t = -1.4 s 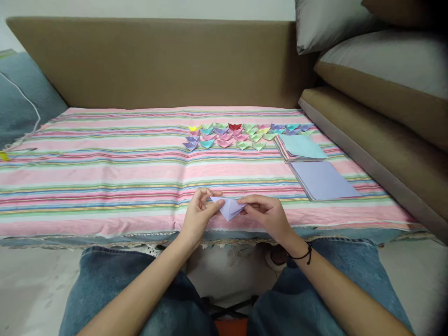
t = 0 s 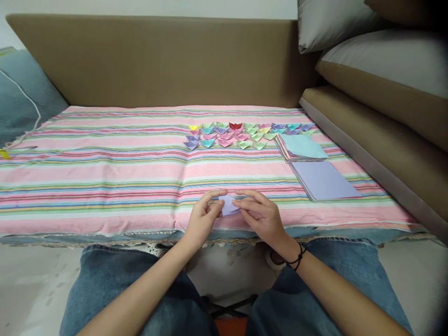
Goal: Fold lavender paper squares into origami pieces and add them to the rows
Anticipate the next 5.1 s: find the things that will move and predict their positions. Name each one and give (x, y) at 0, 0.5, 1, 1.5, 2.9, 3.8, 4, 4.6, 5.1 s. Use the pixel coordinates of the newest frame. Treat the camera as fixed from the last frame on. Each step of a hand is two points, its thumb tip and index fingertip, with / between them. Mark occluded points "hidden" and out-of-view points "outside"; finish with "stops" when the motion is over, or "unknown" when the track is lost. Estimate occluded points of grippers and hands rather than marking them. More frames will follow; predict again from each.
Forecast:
left hand: (226, 201)/(227, 193) (233, 212)/(228, 192) (234, 210)/(229, 193) (231, 209)/(227, 192) (235, 214)/(234, 198) (234, 212)/(230, 195) (231, 210)/(227, 193) (234, 210)/(235, 204) (233, 209)/(232, 200)
right hand: (243, 207)/(232, 202) (238, 210)/(234, 192) (238, 208)/(240, 195) (242, 204)/(243, 196) (239, 208)/(241, 196) (238, 208)/(243, 197) (239, 208)/(244, 198) (241, 209)/(248, 199) (241, 207)/(248, 196)

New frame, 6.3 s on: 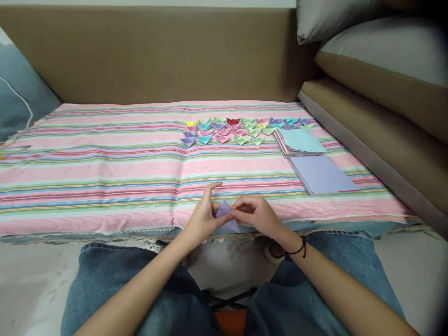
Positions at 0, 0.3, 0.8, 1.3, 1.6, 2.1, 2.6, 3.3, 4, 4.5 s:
folded lavender origami paper: (227, 216) (231, 202) (231, 200) (222, 193) (226, 197) (236, 191) (230, 179) (228, 174) (234, 176) (237, 189)
left hand: (236, 215)/(225, 186) (230, 203)/(218, 187) (230, 205)/(226, 202) (222, 196)/(217, 190) (225, 198)/(220, 197) (234, 203)/(238, 196) (234, 192)/(233, 180) (227, 186)/(234, 177) (230, 194)/(238, 181) (231, 192)/(232, 182)
right hand: (232, 213)/(233, 215) (238, 197)/(239, 203) (236, 203)/(237, 208) (232, 207)/(235, 214) (233, 204)/(231, 202) (239, 192)/(238, 189) (237, 180)/(232, 179) (232, 178)/(231, 175) (230, 185)/(231, 179) (233, 191)/(231, 184)

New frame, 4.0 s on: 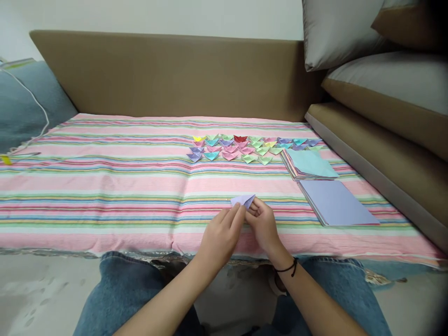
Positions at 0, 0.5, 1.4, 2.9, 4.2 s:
folded lavender origami paper: (243, 201) (247, 215) (248, 218) (238, 214) (234, 207)
left hand: (239, 221)/(248, 207) (241, 220)/(242, 208) (246, 227)/(244, 212) (236, 210)/(231, 214) (234, 210)/(232, 201)
right hand: (239, 210)/(240, 203) (242, 217)/(240, 209) (239, 219)/(237, 221) (242, 211)/(247, 209) (242, 213)/(240, 208)

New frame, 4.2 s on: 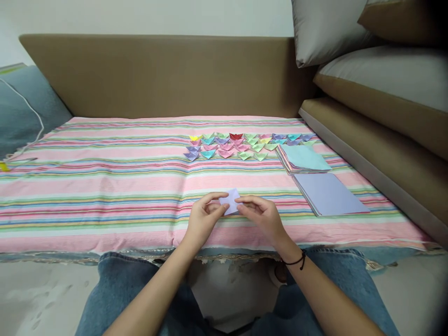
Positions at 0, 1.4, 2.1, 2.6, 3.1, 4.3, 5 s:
folded lavender origami paper: (230, 202) (234, 209) (236, 209) (238, 212) (238, 221) (238, 208) (237, 207)
left hand: (231, 205)/(228, 197) (236, 215)/(231, 214) (236, 210)/(233, 203) (241, 220)/(235, 224) (244, 225)/(239, 230) (235, 220)/(235, 212) (239, 219)/(243, 205)
right hand: (238, 207)/(236, 203) (239, 213)/(238, 207) (241, 211)/(241, 206) (243, 206)/(248, 194) (241, 209)/(243, 200) (244, 220)/(241, 204) (244, 216)/(241, 205)

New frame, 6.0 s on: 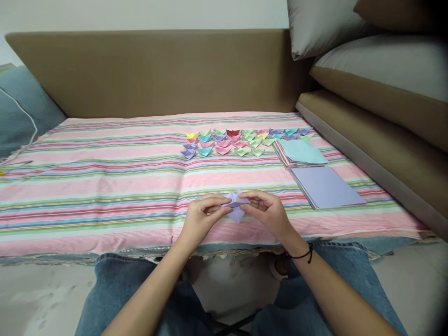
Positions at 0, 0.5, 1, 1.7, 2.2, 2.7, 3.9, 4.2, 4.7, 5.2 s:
folded lavender origami paper: (236, 206) (232, 205) (231, 206) (232, 204) (231, 207) (232, 209) (235, 212) (236, 215) (236, 214) (234, 202)
left hand: (232, 210)/(232, 202) (234, 212)/(235, 208) (235, 212)/(236, 210) (232, 208)/(230, 199) (231, 206)/(231, 204) (232, 205)/(231, 207) (230, 204)/(229, 203) (232, 206)/(229, 197) (233, 208)/(227, 202) (225, 201)/(218, 196)
right hand: (241, 207)/(239, 198) (239, 210)/(232, 204) (238, 211)/(232, 206) (239, 207)/(236, 195) (236, 210)/(231, 198) (237, 205)/(237, 201) (238, 205)/(240, 197) (239, 203)/(240, 204) (234, 210)/(237, 202) (232, 208)/(229, 207)

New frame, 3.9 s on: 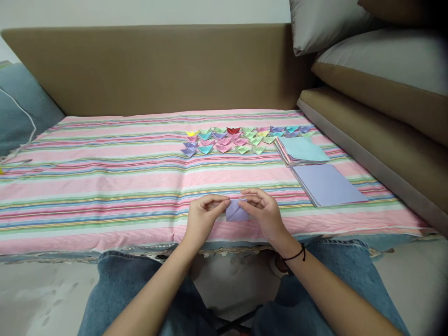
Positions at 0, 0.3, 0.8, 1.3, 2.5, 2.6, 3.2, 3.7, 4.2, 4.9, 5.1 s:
folded lavender origami paper: (236, 210) (237, 213) (237, 211) (235, 200) (235, 204) (234, 204) (234, 200) (236, 201) (231, 199) stops
left hand: (231, 202)/(230, 201) (234, 204)/(230, 195) (235, 206)/(229, 200) (226, 199)/(219, 194) (236, 208)/(230, 204) (235, 209)/(228, 203) (232, 205)/(228, 200) (237, 215)/(236, 202) (236, 209)/(236, 203) stops
right hand: (239, 203)/(241, 195) (241, 201)/(241, 202) (236, 208)/(238, 200) (234, 206)/(230, 205) (235, 207)/(238, 214) (236, 207)/(237, 212) (243, 201)/(240, 197) (245, 212)/(243, 203) (242, 206)/(239, 205) (238, 209)/(235, 208) (238, 209)/(236, 206)

